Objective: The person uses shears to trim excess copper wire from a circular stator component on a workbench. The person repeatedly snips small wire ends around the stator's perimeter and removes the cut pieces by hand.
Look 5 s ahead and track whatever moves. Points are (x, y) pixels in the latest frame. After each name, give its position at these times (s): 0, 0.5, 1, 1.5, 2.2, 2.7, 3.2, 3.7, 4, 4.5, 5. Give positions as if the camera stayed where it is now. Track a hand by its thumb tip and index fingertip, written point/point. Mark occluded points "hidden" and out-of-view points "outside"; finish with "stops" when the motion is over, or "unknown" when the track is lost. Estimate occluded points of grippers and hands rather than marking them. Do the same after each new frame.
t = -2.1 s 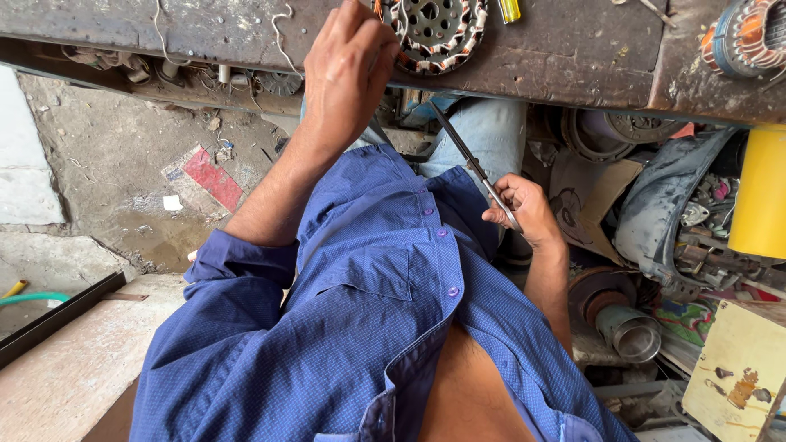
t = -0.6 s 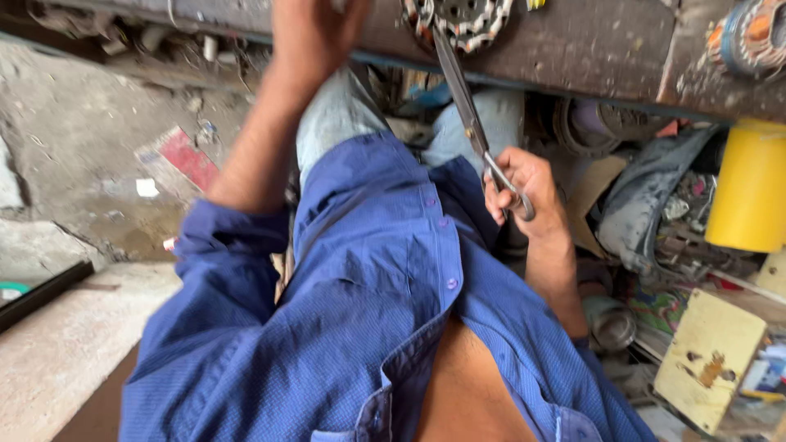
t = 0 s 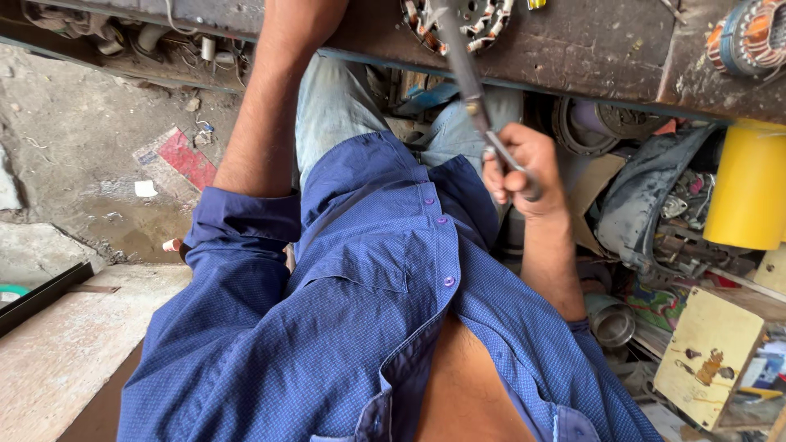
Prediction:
large metal shears: (474, 110) (739, 112) (582, 110) (540, 120) (487, 137) (520, 140) (518, 145) (500, 143) (500, 145) (498, 146) (482, 169)
right hand: (522, 182)/(493, 157) (736, 207)/(674, 152) (598, 187)/(546, 159) (551, 199)/(523, 169) (496, 209)/(493, 177) (527, 212)/(513, 181) (526, 215)/(511, 184) (510, 213)/(498, 185) (509, 211)/(498, 184) (507, 214)/(496, 187) (512, 235)/(494, 201)

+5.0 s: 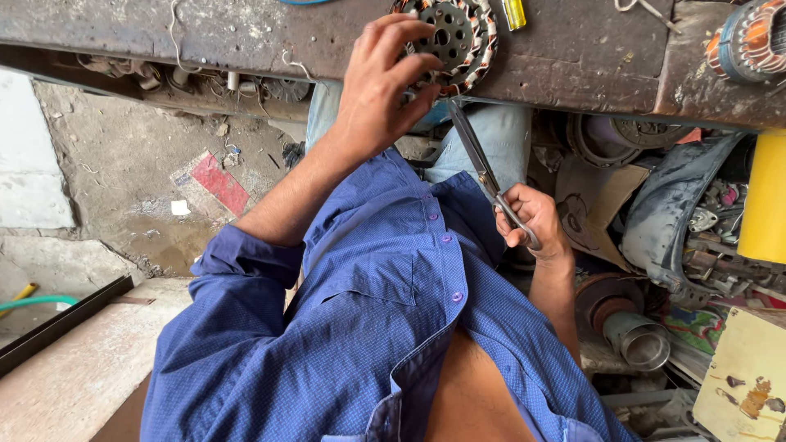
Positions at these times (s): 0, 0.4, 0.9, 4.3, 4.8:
large metal shears: (485, 178) (494, 174) (492, 173) (528, 126) (493, 122)
left hand: (434, 88)/(434, 65) (432, 92)/(433, 78) (444, 97)/(438, 85) unknown
right hand: (517, 242)/(500, 209) (523, 240)/(504, 207) (520, 239)/(503, 207) (578, 192)/(572, 155) (535, 176)/(525, 155)

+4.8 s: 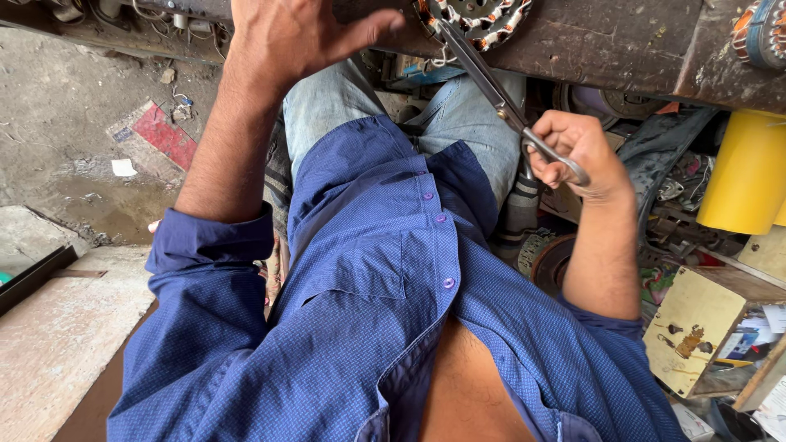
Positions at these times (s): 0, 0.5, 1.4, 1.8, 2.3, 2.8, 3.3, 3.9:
large metal shears: (506, 112) (479, 133) (487, 148) (481, 151) (484, 151) (504, 143) (620, 79) (617, 98)
white binding string: hidden (441, 28) (419, 44) (421, 46) (424, 37) (428, 38) (415, 43) (426, 45)
right hand: (549, 176)/(535, 149) (530, 194)/(493, 171) (521, 210)/(494, 182) (512, 211)/(488, 184) (513, 212)/(489, 183) (527, 210)/(511, 177) (591, 136)/(603, 134) (582, 147)/(589, 143)

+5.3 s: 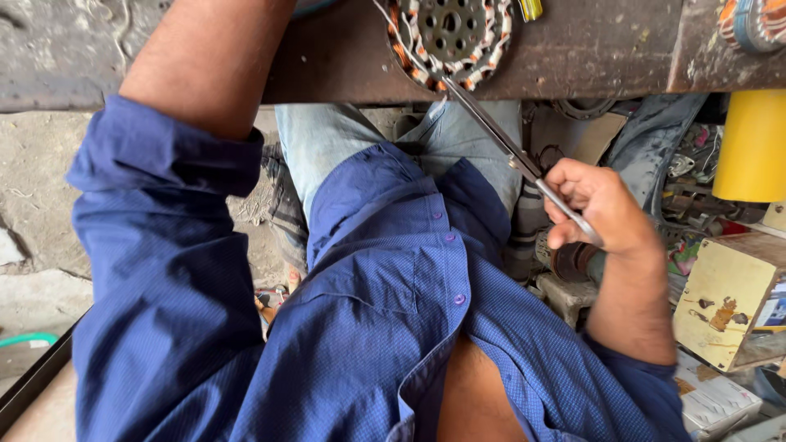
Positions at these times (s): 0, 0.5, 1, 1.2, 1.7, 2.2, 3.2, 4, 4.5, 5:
large metal shears: (519, 161) (523, 144) (526, 144) (530, 146) (569, 158) (599, 90) (529, 172) (567, 205) (540, 209) (715, 71)
white binding string: hidden hidden (386, 37) (394, 51) (407, 85) (408, 80) (411, 84) (412, 82) (412, 84) (431, 87)
right hand: (546, 244)/(549, 200) (559, 229)/(561, 185) (568, 220)/(587, 182) (564, 217)/(573, 177) (652, 227)/(596, 184) (666, 174)/(590, 130) (519, 247)/(535, 214) (648, 296)/(534, 229) (597, 314)/(548, 243) (749, 190)/(691, 101)

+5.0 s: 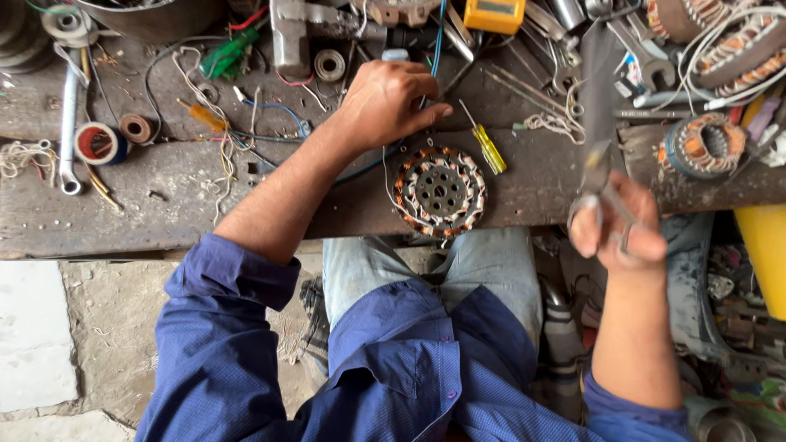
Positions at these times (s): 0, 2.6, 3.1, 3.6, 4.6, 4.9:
large metal shears: (596, 166) (526, 250) (494, 237) (693, 188) (609, 104) (613, 95)
white binding string: (392, 196) hidden hidden (469, 188) stops
right hand: (654, 248)/(594, 188) (570, 321)/(568, 268) (542, 273)/(526, 253) (729, 225)/(665, 195) (590, 167)/(600, 145) (591, 164)/(601, 138)

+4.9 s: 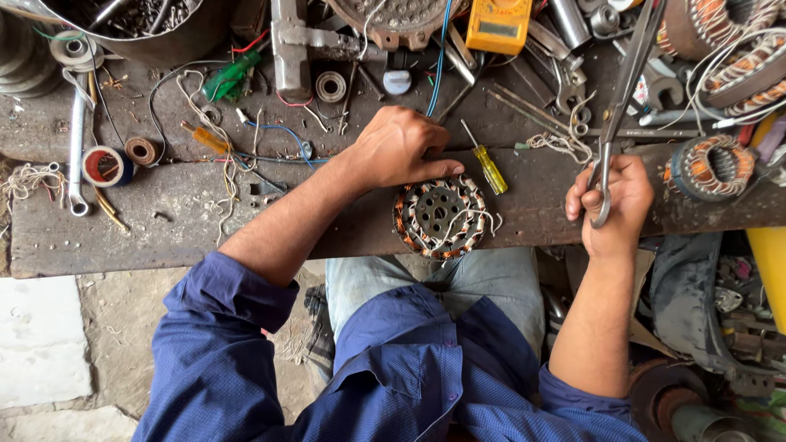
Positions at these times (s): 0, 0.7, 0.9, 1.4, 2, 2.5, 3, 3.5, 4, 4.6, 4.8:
large metal shears: (610, 129) (602, 226) (581, 262) (535, 276) (518, 302) (515, 291) (516, 285) (514, 285) (514, 279) (487, 286) (480, 290)
flat round copper-wound stator: (440, 212) (440, 212) (440, 212) (440, 212) (440, 212) (440, 212) (440, 212) (437, 202) (434, 203) (430, 224) (430, 225)
left hand: (459, 175)/(419, 158) (458, 161)/(421, 148) (455, 162)/(420, 150) (453, 166)/(420, 150) (451, 168)/(422, 149) (452, 167)/(421, 149) (447, 163)/(419, 146) (446, 174)/(427, 142) (441, 188)/(424, 149) (431, 218)/(413, 178) (432, 220)/(414, 179)
right hand: (588, 197)/(600, 169) (571, 305)/(587, 235) (556, 337)/(572, 269) (533, 341)/(555, 293) (530, 374)/(550, 305) (530, 357)/(555, 303) (535, 346)/(559, 296) (532, 350)/(554, 297) (549, 352)/(558, 289) (547, 356)/(527, 305) (529, 349)/(506, 311)

